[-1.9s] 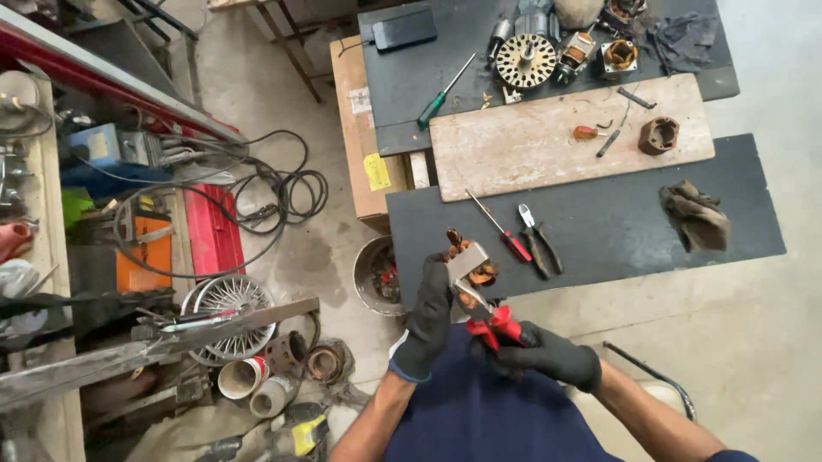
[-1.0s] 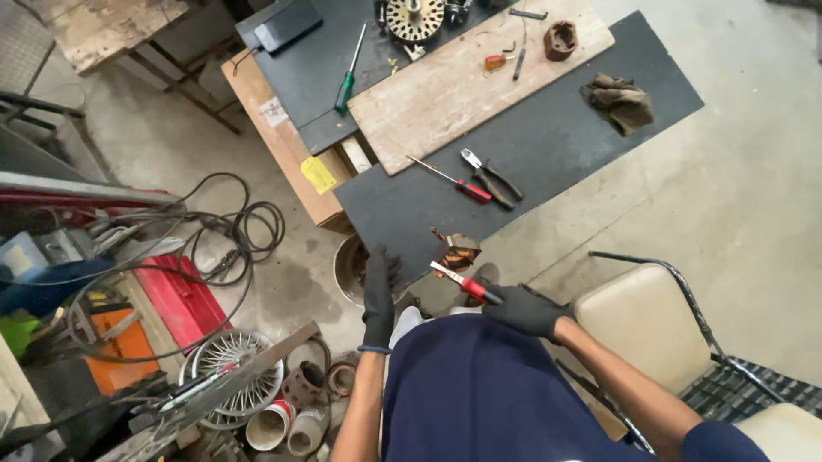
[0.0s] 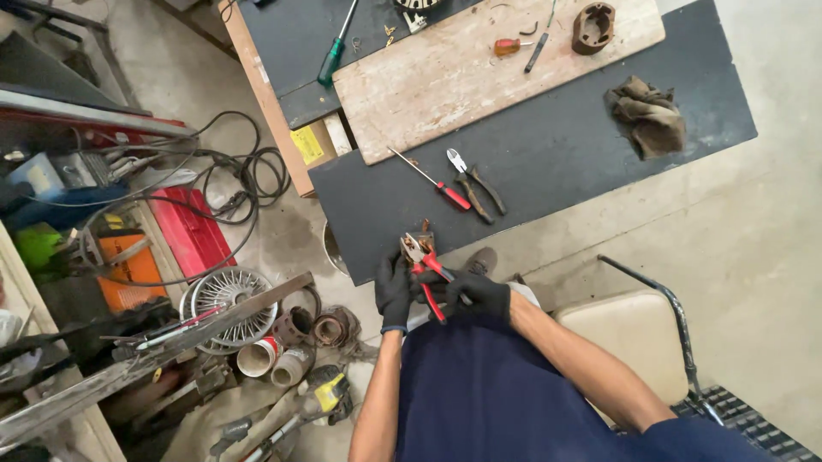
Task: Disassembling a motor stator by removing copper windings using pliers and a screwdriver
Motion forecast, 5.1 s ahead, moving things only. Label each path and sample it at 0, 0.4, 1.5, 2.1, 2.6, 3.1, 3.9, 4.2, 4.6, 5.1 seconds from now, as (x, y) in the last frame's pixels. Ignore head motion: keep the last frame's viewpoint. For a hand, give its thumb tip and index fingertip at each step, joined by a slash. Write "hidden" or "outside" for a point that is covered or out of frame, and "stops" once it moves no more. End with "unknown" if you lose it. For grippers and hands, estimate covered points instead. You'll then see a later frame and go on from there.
square motor stator with copper windings: (420, 245) (420, 242) (364, 248) (368, 248) (362, 248) (375, 261) (387, 262) stops
red-handled pliers: (425, 266) (479, 272) (389, 284) (392, 275) (386, 277) (387, 298) (401, 286) (408, 284) (403, 283) (402, 288)
left hand: (401, 254)/(400, 248) (455, 253)/(402, 234) (371, 260)/(358, 234) (376, 263)/(367, 238) (371, 260)/(367, 240) (374, 276)/(370, 252) (369, 224)/(375, 240) (381, 228)/(382, 242) (380, 223)/(384, 239) (374, 220)/(380, 235)
right hand: (427, 302)/(418, 292) (500, 315)/(475, 285) (379, 319)/(388, 283) (390, 304)/(397, 281) (380, 303)/(382, 295) (368, 325)/(378, 315) (391, 297)/(399, 294) (397, 301)/(406, 293) (393, 298)/(406, 288) (381, 309)/(388, 306)

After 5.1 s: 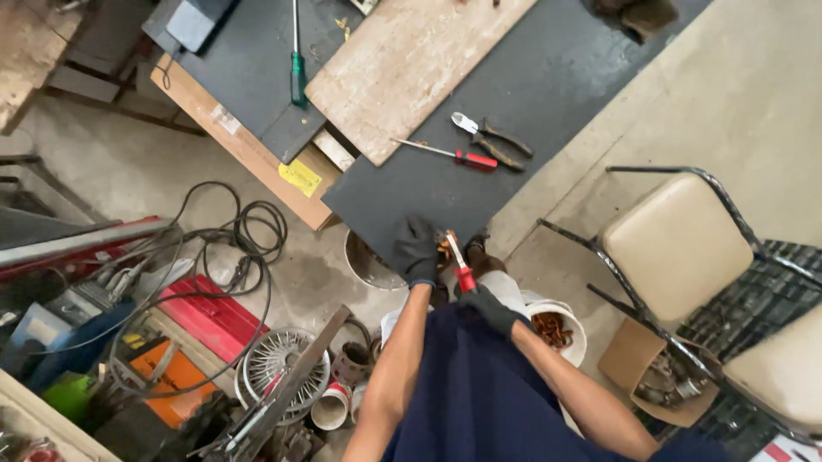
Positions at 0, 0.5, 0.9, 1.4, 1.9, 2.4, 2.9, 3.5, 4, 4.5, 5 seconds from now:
square motor stator with copper windings: (441, 248) (446, 239) (440, 247) (443, 240) (444, 245) (442, 244) (445, 245) (419, 218) (396, 193) (439, 199) (448, 204)
red-handled pliers: (464, 273) (466, 268) (463, 273) (458, 274) (456, 276) (463, 276) (488, 275) (529, 286) (595, 317) (596, 326) (586, 337)
small bundle of copper winding: hidden hidden hidden hidden hidden hidden (474, 229) (515, 238) (555, 287) (550, 307) (553, 311)
left hand: (412, 217)/(421, 231) (423, 212)/(420, 220) (420, 232)/(410, 216) (417, 214)/(422, 224) (429, 232)/(416, 216) (423, 222)/(415, 216) (421, 210)/(421, 215) (450, 229)/(441, 241) (407, 185)/(389, 185) (470, 210)/(478, 195) (488, 221)/(484, 213)
right hand: (454, 302)/(456, 298) (469, 303)/(461, 296) (494, 258)/(494, 240) (443, 286)/(447, 290) (445, 285)/(448, 287) (443, 299)/(453, 314) (470, 300)/(462, 305) (523, 317)/(494, 307) (586, 311)/(593, 288) (590, 318)/(593, 292) (556, 336)/(566, 317)

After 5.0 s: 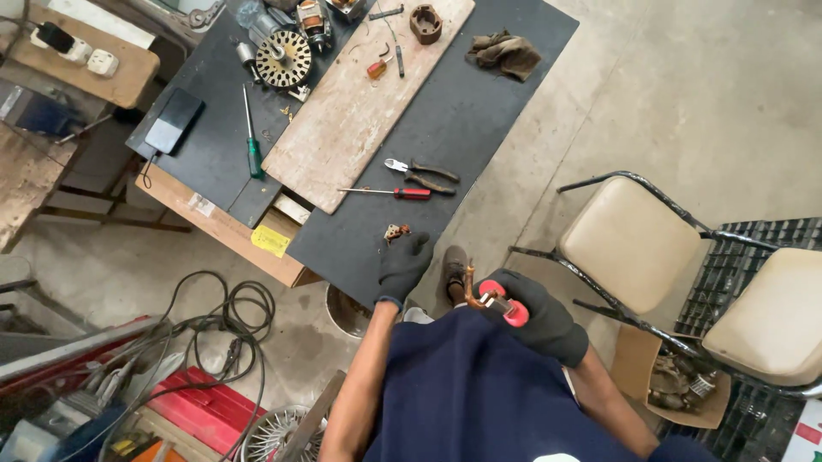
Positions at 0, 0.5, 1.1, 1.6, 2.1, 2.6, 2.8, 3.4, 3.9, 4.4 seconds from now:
red-handled pliers: (501, 304) (505, 303) (488, 311) (487, 306) (491, 310) (532, 294) (537, 287) (515, 307) (494, 299) (519, 279)
small bundle of copper winding: (470, 289) (477, 287) (470, 278) (469, 262) (466, 259) (479, 297) (480, 297) (482, 311) (466, 288) (466, 275)
left hand: (432, 243)/(429, 238) (443, 252)/(450, 243) (465, 276)/(469, 266) (472, 264)/(472, 257) (478, 264)/(472, 260) (480, 289)/(471, 293) (471, 285)/(465, 291) (478, 304)/(484, 290) (459, 284)/(455, 285) (460, 272)/(454, 259)
right hand: (477, 309)/(482, 291) (479, 309)/(482, 295) (471, 366)/(458, 339) (468, 353)/(456, 330) (499, 361)/(489, 357) (531, 287)/(523, 268) (553, 267)/(536, 251) (501, 312)/(490, 293) (471, 318)/(471, 302) (530, 276)/(524, 260)

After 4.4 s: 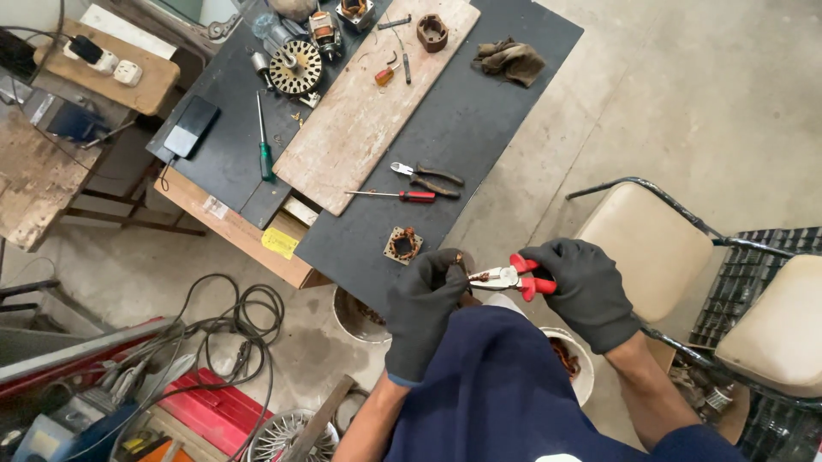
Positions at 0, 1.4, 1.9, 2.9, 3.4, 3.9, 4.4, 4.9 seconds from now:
red-handled pliers: (520, 276) (518, 298) (488, 346) (568, 361) (585, 325) (572, 322) (518, 346) (596, 390)
small bundle of copper winding: (467, 271) (493, 257) (464, 305) (557, 364) (543, 314) (539, 304) (482, 302) hidden
left hand: (460, 268)/(455, 255) (442, 274)/(442, 260) (461, 324)/(465, 315) (576, 336)/(611, 353) (552, 339)/(551, 303) (539, 312)/(544, 307) (440, 289)/(439, 288) (383, 305)/(386, 304)
right hand: (531, 273)/(526, 257) (502, 339)/(496, 325) (467, 397)/(461, 375) (604, 393)/(570, 383) (605, 364)/(592, 362) (568, 345)/(570, 351) (517, 385)/(504, 385) (584, 403)/(585, 403)

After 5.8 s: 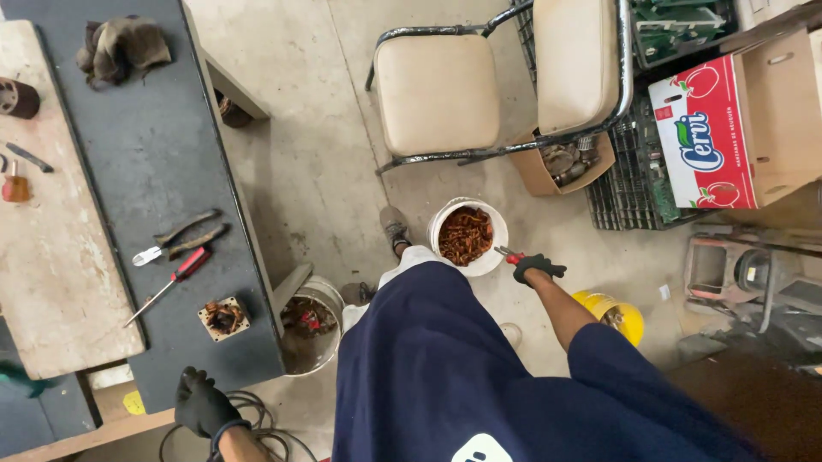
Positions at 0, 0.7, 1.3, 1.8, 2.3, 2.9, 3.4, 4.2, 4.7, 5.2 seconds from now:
square motor stator with copper windings: (224, 318) (224, 318) (225, 324) (182, 349) (82, 348) (116, 338) (181, 380) (271, 317) (263, 322) (254, 326)
red-handled pliers: (514, 258) (474, 216) (335, 205) (140, 235) (6, 283) (38, 293) (156, 328) (272, 295) (280, 293) (271, 295)
left hand: (187, 373)/(200, 370) (224, 373)/(206, 372) (226, 306)/(197, 348) (161, 367)/(141, 340) (96, 342)/(26, 339) (134, 333)/(66, 336) (194, 393)/(148, 386) (289, 317)/(238, 329) (239, 360)/(254, 350) (227, 356)/(241, 354)
right hand: (520, 271)/(524, 261) (473, 238)/(464, 232) (365, 219)/(347, 215) (186, 221)/(139, 244) outside (18, 242)/(24, 273) (164, 286)/(161, 319) (290, 306)/(291, 290) (304, 300)/(287, 283) (292, 291)/(298, 287)

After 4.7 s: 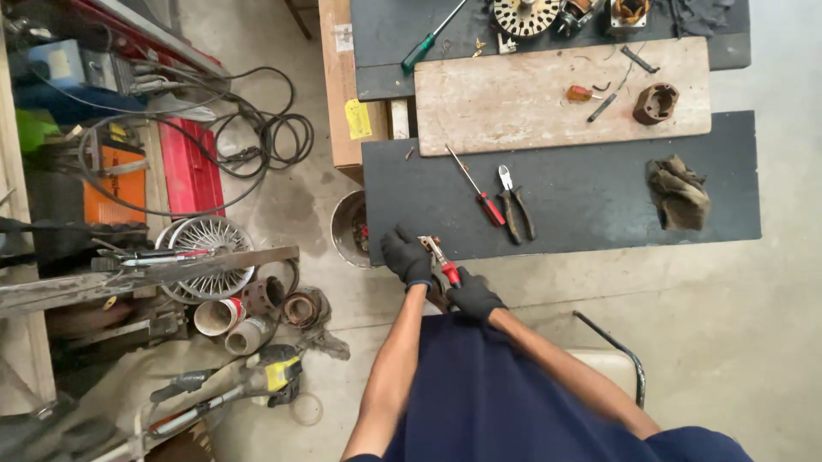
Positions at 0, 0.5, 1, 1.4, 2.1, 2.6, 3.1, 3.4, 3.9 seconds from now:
square motor stator with copper windings: (425, 249) (429, 252) (428, 247) (416, 240) (423, 240) (413, 243) (398, 248) stops
red-handled pliers: (448, 268) (454, 268) (449, 264) (441, 274) (445, 269) (437, 265) (402, 279) (393, 278) (391, 287)
left hand: (397, 226)/(401, 237) (407, 223)/(406, 234) (408, 219)/(407, 234) (391, 222)/(401, 236) (404, 218)/(406, 231) (400, 230)/(397, 228) (405, 262)/(406, 257) (390, 273)/(392, 271) (421, 250)/(416, 247)
right hand: (443, 295)/(454, 272) (458, 293)/(458, 294) (451, 288)/(453, 295) (427, 295)/(429, 294) (431, 294)/(435, 299) (440, 280)/(449, 264) (394, 296)/(417, 291) (403, 313)/(401, 328) (383, 307)/(380, 310)

